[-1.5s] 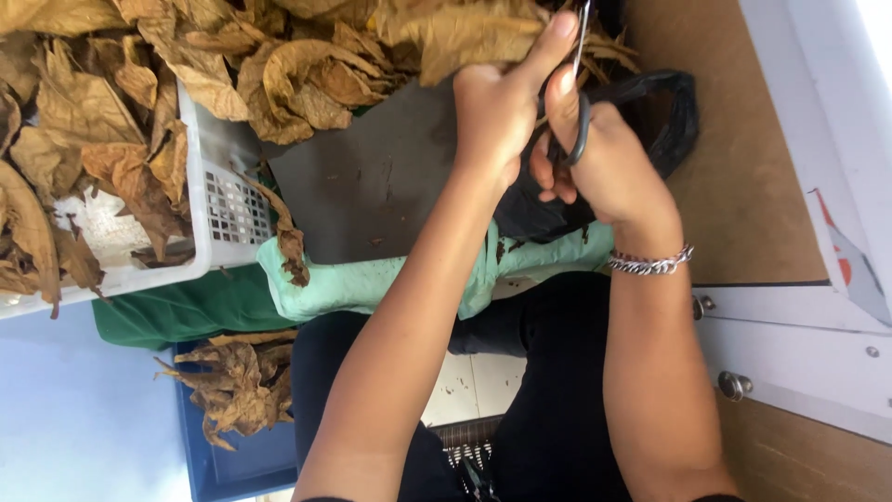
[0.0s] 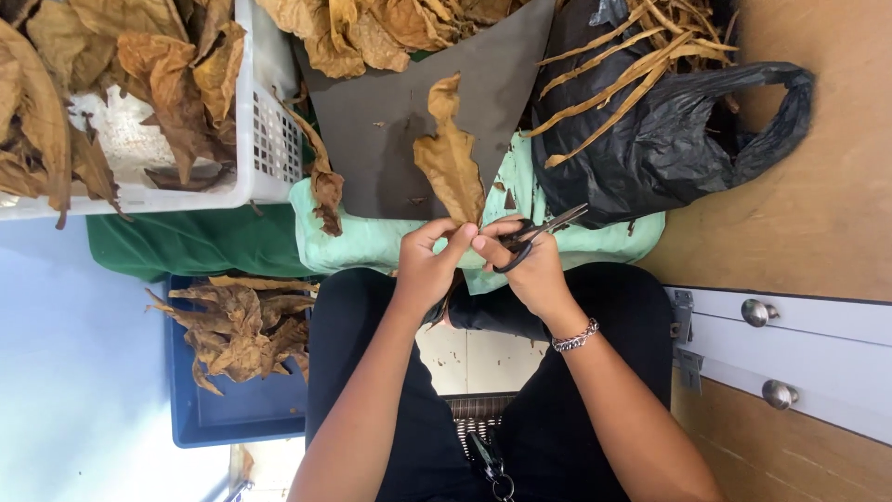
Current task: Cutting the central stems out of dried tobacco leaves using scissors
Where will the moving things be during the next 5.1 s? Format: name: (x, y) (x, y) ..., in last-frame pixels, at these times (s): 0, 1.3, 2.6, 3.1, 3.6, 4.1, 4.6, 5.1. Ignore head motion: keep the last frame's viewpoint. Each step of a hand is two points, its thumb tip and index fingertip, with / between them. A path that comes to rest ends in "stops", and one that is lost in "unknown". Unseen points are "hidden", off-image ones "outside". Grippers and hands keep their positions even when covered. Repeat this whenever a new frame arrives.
black-handled scissors: (537, 233) (487, 293) (492, 277) stops
small golden-brown tobacco leaf: (450, 156) (463, 151) (470, 160) (472, 163) (476, 163) (479, 168) (475, 169) (468, 174)
right hand: (476, 237)/(481, 236) (457, 324)/(479, 325) (471, 279)/(495, 310) (469, 277)/(495, 311) (472, 278)/(495, 312) (479, 272)/(498, 307) (472, 273)/(495, 309) (470, 277)/(504, 309)

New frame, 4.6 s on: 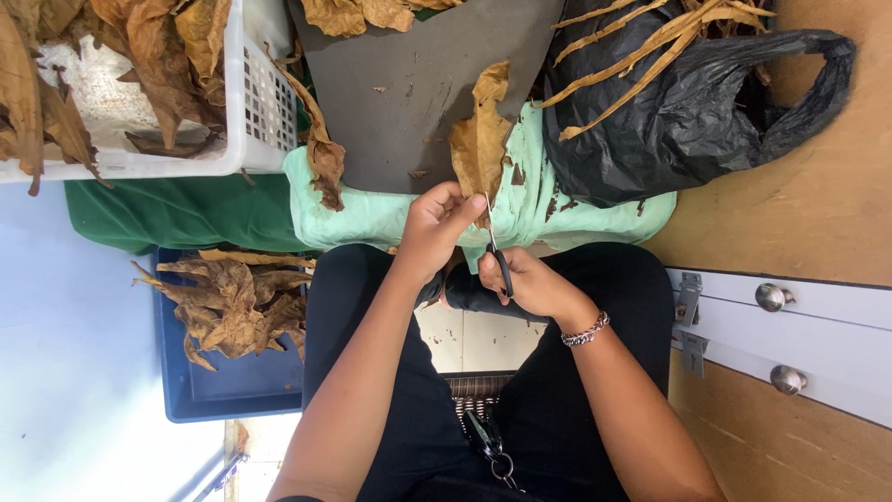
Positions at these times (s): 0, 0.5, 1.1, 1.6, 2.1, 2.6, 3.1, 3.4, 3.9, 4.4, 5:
small golden-brown tobacco leaf: (482, 141) (475, 146) (480, 150) (475, 153) (476, 160) (483, 166) (483, 170) (487, 169) (494, 166) (492, 171) (484, 175)
left hand: (486, 195)/(477, 209) (485, 202)/(483, 215) (483, 197)/(479, 207) (481, 202)/(479, 213) (489, 203)/(489, 214) (495, 212)/(495, 222) (490, 220)/(487, 228) (496, 224)/(494, 233) (491, 205)/(491, 216) (497, 211)/(489, 227) (502, 220)/(498, 224)
right hand: (476, 251)/(499, 290) (473, 256)/(507, 290) (476, 252)/(510, 287) (473, 253)/(511, 288) (479, 251)/(507, 288) (483, 249)/(505, 286) (486, 252)/(507, 287) (488, 251)/(509, 285) (485, 250)/(509, 285) (487, 252)/(513, 288) (495, 246)/(515, 286)

